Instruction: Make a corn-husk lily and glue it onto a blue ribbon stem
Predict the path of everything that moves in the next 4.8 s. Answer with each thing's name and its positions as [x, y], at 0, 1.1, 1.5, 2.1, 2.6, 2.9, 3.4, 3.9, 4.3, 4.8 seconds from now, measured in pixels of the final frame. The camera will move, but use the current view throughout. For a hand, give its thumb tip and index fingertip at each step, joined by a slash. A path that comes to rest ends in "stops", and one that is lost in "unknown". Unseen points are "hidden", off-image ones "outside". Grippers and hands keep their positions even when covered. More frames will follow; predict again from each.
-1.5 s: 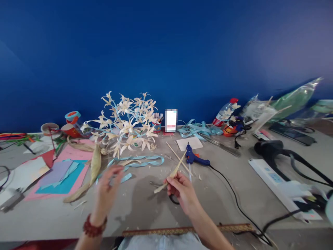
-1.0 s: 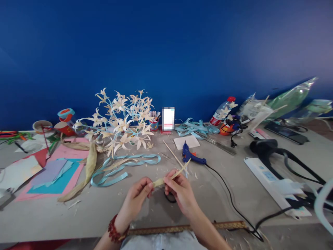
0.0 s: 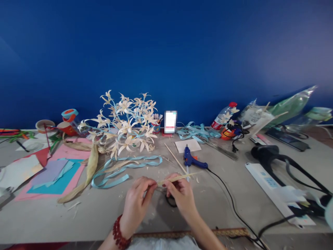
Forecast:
thin corn husk strip: [174, 179] [176, 184] [174, 181] [177, 182] [175, 178] [172, 178] [174, 178] [177, 182] [177, 179] [179, 184]
left hand: [154, 186]/[156, 189] [158, 187]/[157, 200] [160, 190]/[162, 197] [164, 191]/[165, 201] [163, 189]/[164, 200] stops
right hand: [166, 180]/[167, 186] [160, 191]/[156, 187] [163, 185]/[163, 191] [163, 188]/[167, 193] [164, 182]/[168, 190] [165, 184]/[163, 186] [166, 184]/[166, 187] [165, 184]/[166, 189] [165, 184]/[165, 187] [164, 185]/[165, 190]

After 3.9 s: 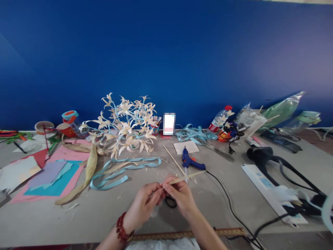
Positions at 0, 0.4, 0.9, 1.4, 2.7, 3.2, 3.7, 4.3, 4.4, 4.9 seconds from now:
thin corn husk strip: [176, 181] [175, 179] [178, 183] [181, 184] [188, 185] [185, 181] [182, 180] [182, 180] [182, 180] [175, 183]
left hand: [162, 188]/[162, 201] [161, 189]/[161, 200] [161, 189]/[161, 202] [160, 190]/[161, 204] [163, 193]/[162, 203] [158, 188]/[160, 193] [154, 188]/[155, 194] [159, 187]/[157, 197] [159, 189]/[157, 198] [164, 193]/[162, 201]
right hand: [164, 184]/[165, 189] [164, 183]/[164, 187] [163, 185]/[163, 190] [163, 188]/[163, 191] [166, 184]/[176, 197] [167, 180]/[173, 193] [166, 179]/[172, 190] [169, 179]/[167, 187] [171, 178]/[165, 185] [166, 190]/[162, 188]

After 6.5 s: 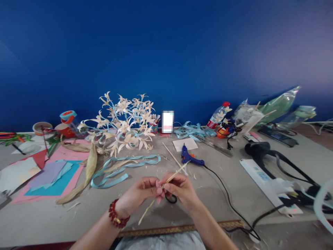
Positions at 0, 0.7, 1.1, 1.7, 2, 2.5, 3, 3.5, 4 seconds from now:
thin corn husk strip: [165, 184] [167, 177] [167, 178] [169, 179] [169, 179] [167, 181] [169, 182] [171, 179] [173, 179]
left hand: [164, 191]/[163, 195] [157, 179]/[158, 185] [163, 184]/[161, 189] [164, 182]/[160, 187] [161, 180]/[159, 185] [164, 182]/[161, 187] [165, 186]/[164, 193] [165, 184]/[163, 187] [165, 183]/[161, 187]
right hand: [165, 186]/[161, 184] [163, 175]/[171, 183] [163, 178]/[168, 183] [166, 176]/[172, 183] [168, 174]/[172, 178] [167, 181]/[167, 179] [170, 177]/[173, 181] [170, 173]/[177, 181] [172, 170]/[179, 179]

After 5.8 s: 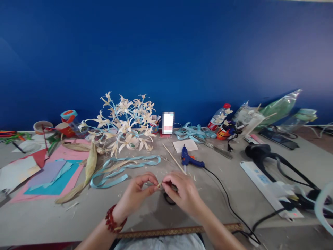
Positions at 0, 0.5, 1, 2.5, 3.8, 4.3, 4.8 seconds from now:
left hand: [158, 185]/[158, 187] [157, 182]/[156, 184] [153, 180]/[152, 180] [157, 189]/[163, 185] [159, 185]/[157, 186] [159, 182]/[157, 183] [158, 183]/[160, 182]
right hand: [164, 183]/[163, 187] [159, 183]/[161, 186] [162, 189]/[156, 188] [162, 185]/[167, 186] [162, 186]/[161, 186] [165, 184]/[163, 187] [169, 180]/[165, 182]

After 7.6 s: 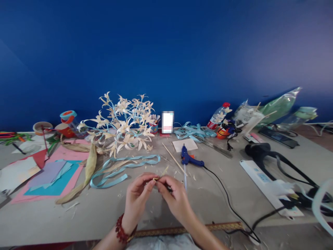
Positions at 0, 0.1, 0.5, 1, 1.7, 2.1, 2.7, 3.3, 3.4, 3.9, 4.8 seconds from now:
left hand: [153, 181]/[156, 177] [152, 180]/[155, 175] [152, 177]/[152, 174] [155, 178]/[155, 175] [155, 187]/[160, 189] [155, 188]/[162, 185] [155, 186]/[161, 185] [153, 184]/[157, 184] [153, 184]/[158, 184] [154, 183]/[155, 184] [154, 183]/[154, 181]
right hand: [158, 183]/[157, 189] [157, 184]/[156, 186] [161, 186]/[157, 187] [166, 195]/[157, 196] [164, 181]/[162, 180] [162, 180]/[166, 179] [162, 177]/[163, 174] [162, 183]/[160, 184] [163, 183]/[160, 185] [162, 185]/[160, 188] [161, 186]/[159, 187]

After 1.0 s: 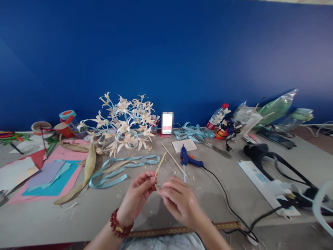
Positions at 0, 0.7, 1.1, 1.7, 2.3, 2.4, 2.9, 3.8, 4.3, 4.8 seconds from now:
thin corn husk strip: [157, 176] [159, 184] [161, 181] [160, 184] [158, 184] [157, 183] [157, 183] [157, 184] [157, 181] [159, 188]
left hand: [155, 178]/[155, 175] [155, 187]/[160, 189] [154, 188]/[162, 185] [155, 186]/[161, 185] [153, 184]/[157, 184] [153, 184]/[158, 184] [153, 183]/[155, 184] [153, 183]/[154, 181] [153, 186]/[158, 180] [154, 189]/[159, 180]
right hand: [166, 194]/[157, 195] [164, 181]/[161, 180] [162, 180]/[166, 179] [162, 177]/[163, 174] [162, 183]/[159, 184] [162, 183]/[160, 185] [161, 185]/[159, 188] [161, 186]/[159, 187] [162, 187]/[157, 187] [162, 189]/[162, 191]

